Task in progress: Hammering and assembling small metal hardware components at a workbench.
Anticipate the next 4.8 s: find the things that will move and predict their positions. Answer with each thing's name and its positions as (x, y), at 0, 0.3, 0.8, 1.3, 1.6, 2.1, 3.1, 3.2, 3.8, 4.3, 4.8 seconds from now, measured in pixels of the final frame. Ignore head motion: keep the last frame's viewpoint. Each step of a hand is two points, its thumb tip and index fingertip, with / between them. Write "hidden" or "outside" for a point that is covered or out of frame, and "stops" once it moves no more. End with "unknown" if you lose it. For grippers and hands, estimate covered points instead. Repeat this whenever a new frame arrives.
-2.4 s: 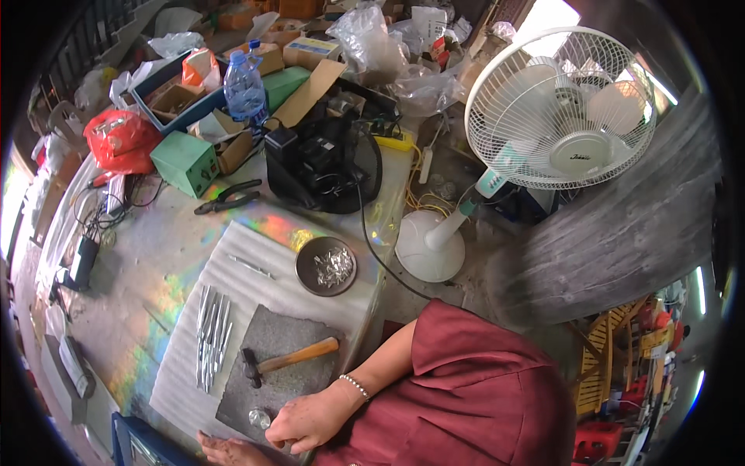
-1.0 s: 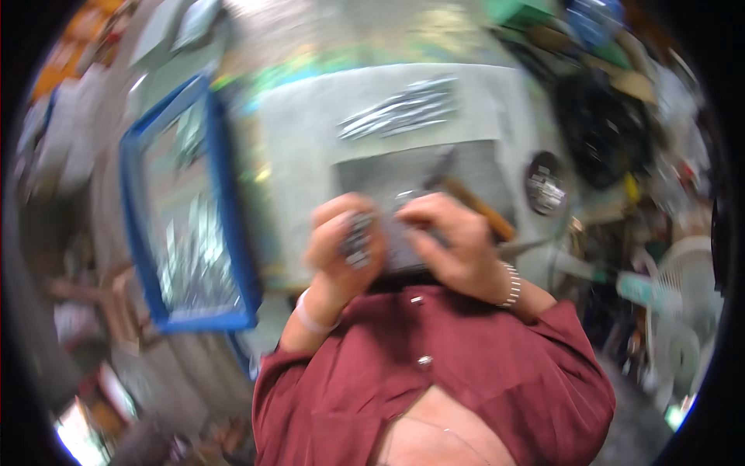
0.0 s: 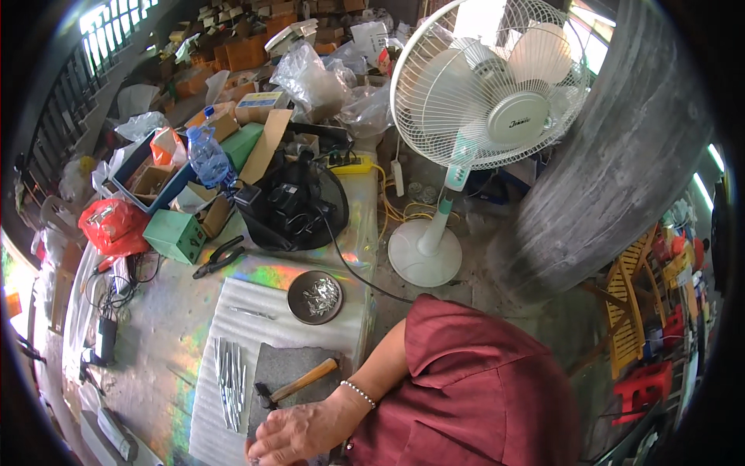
bundle of silver metal rods: hidden hidden outside outside (285, 462) outside hidden hidden (325, 465) outside (321, 464)
left hand: (271, 448)/(274, 447) (297, 421)/(293, 414) (319, 454)/(320, 434) outside/(305, 451) outside/(269, 455) (294, 461)/(270, 453) (279, 456)/(286, 454) (281, 456)/(287, 454) (326, 460)/(331, 447) outside/(330, 446) (326, 462)/(322, 444)
right hand: (288, 461)/(275, 456) outside (316, 465)/(313, 461) (341, 457)/(328, 455) outside outside (300, 435)/(288, 429) (299, 438)/(288, 432) (320, 465)/(308, 460) outside (306, 462)/outside

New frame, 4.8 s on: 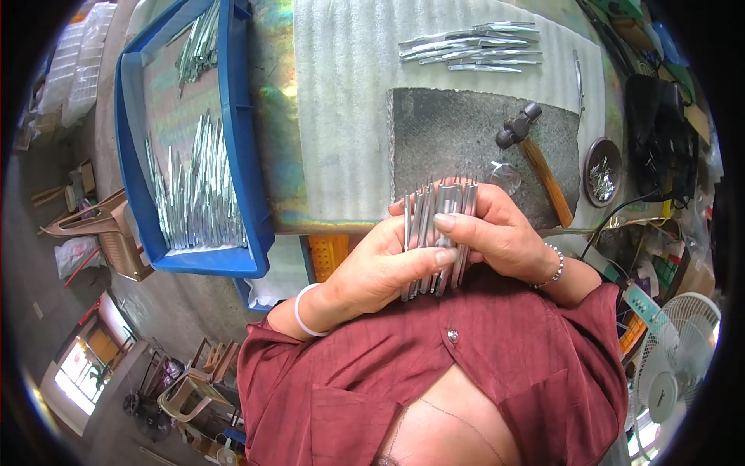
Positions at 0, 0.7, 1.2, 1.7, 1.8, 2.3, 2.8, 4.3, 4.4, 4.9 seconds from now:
bundle of silver metal rods: (436, 240) (447, 225) (462, 226) (453, 231) (452, 229) (440, 233) (419, 237) (421, 224) stops
left hand: (452, 255)/(465, 227) (449, 224)/(466, 219) (464, 230)/(476, 235) (456, 236)/(468, 238) (455, 234)/(467, 236) (444, 244)/(450, 244) (424, 241)/(440, 212) (420, 234)/(436, 185) (419, 237)/(437, 188) (418, 243)/(436, 206)
right hand: (441, 221)/(415, 212) (452, 200)/(424, 196) (466, 205)/(446, 215) (459, 212)/(431, 213) (457, 210)/(429, 208) (450, 215)/(419, 208) (431, 208)/(400, 206) (432, 206)/(404, 195) (430, 207)/(403, 197) (422, 220)/(406, 200)

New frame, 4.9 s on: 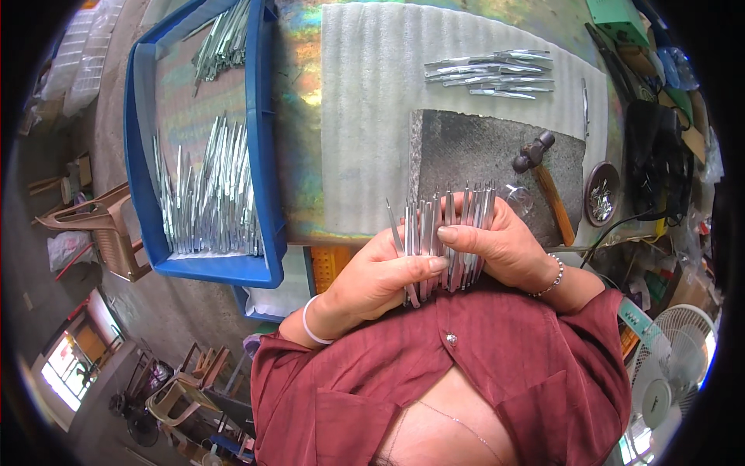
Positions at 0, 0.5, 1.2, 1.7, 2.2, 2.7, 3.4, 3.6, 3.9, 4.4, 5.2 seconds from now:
bundle of silver metal rods: (445, 245) (442, 246) (442, 246) (434, 257) (426, 277) (420, 285) (412, 302) (414, 303) (419, 302) (442, 297) (441, 297)
left hand: (441, 259)/(455, 225) (449, 258)/(460, 242) (439, 254)/(458, 229) (431, 264)/(450, 247) (416, 288)/(439, 256) (410, 291)/(430, 254) (405, 310)/(429, 282) (406, 311)/(430, 282) (406, 309)/(431, 279) (426, 306)/(446, 273) (428, 304)/(445, 267)
right hand: (445, 238)/(428, 218) (437, 233)/(433, 230) (441, 232)/(438, 226) (433, 239)/(423, 240) (424, 267)/(411, 258) (421, 271)/(407, 261) (417, 291)/(401, 280) (420, 291)/(403, 280) (428, 285)/(410, 279) (456, 281)/(430, 265) (456, 283)/(428, 272)

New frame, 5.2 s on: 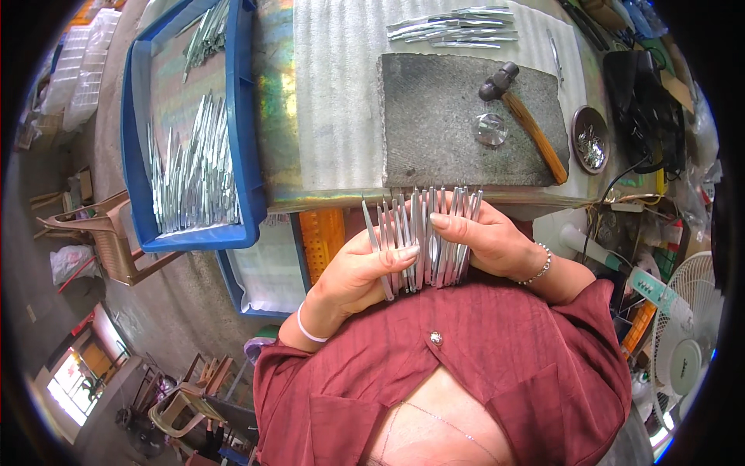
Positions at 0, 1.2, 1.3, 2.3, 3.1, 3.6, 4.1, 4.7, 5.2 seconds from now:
bundle of silver metal rods: (424, 240) (373, 249) (375, 250) (376, 238) (372, 236) (371, 239) (323, 280) (272, 206) (270, 207)
left hand: (410, 249)/(427, 212) (375, 253)/(385, 236) (376, 254)/(386, 237) (382, 248)/(384, 236) (375, 243)/(383, 224) (402, 260)/(405, 227) (336, 258)/(315, 256) (277, 203)/(274, 203) (278, 208)/(276, 208)
right hand: (436, 218)/(406, 212) (375, 232)/(362, 233) (377, 232)/(363, 233) (375, 210)/(355, 208) (371, 204)/(352, 210) (354, 225)/(347, 209) (311, 233)/(298, 266) (321, 252)/(320, 249) (325, 263)/(319, 258)

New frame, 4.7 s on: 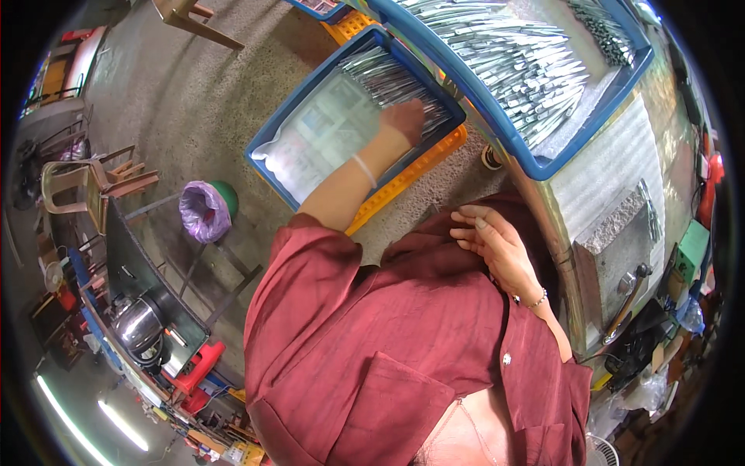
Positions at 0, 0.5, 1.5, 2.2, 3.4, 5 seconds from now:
ball-peen hammer with wooden handle: (630, 299) (630, 299) (630, 299) (630, 299) (630, 299) (631, 351)
left hand: (417, 117)/(414, 113) (407, 119)/(403, 116) (400, 105)/(382, 85) (369, 112)/(363, 105) (625, 243)/(634, 240) (652, 252)/(657, 252)
right hand: (482, 221)/(464, 211) (468, 229)/(455, 215) (456, 240)/(449, 226) (480, 247)/(477, 232) (635, 315)/(648, 303) (625, 342)/(625, 341)

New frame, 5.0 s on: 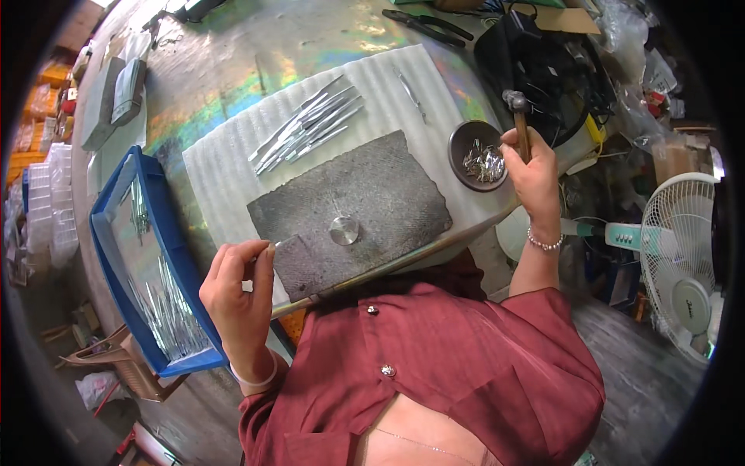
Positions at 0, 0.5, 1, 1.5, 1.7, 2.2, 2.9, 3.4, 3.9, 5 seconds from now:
ball-peen hammer with wooden handle: (523, 137) (472, 127) (456, 138) (483, 121) (480, 124) (396, 144) (330, 218) (337, 216) (361, 220) (347, 218)
single silver metal rod: (262, 249) (268, 249) (273, 244) hidden hidden hidden (271, 248) (278, 248) (275, 253) (277, 239)
left hand: (266, 249)/(259, 246) (290, 240)/(287, 233) (286, 244)/(286, 233) (273, 241)/(272, 233) (272, 248)/(273, 239) (281, 246)/(281, 241) (276, 254)/(290, 244) (284, 247)/(300, 243) (280, 249)/(294, 244) (314, 241)/(314, 235)
right hand: (505, 148)/(505, 144) (473, 142)/(479, 136) (461, 152)/(462, 149) (464, 137)/(469, 136) (453, 143)/(460, 142) (377, 180)/(375, 167) (322, 252)/(326, 245) (322, 245)/(325, 234) (346, 247)/(340, 215) (356, 244)/(342, 208)

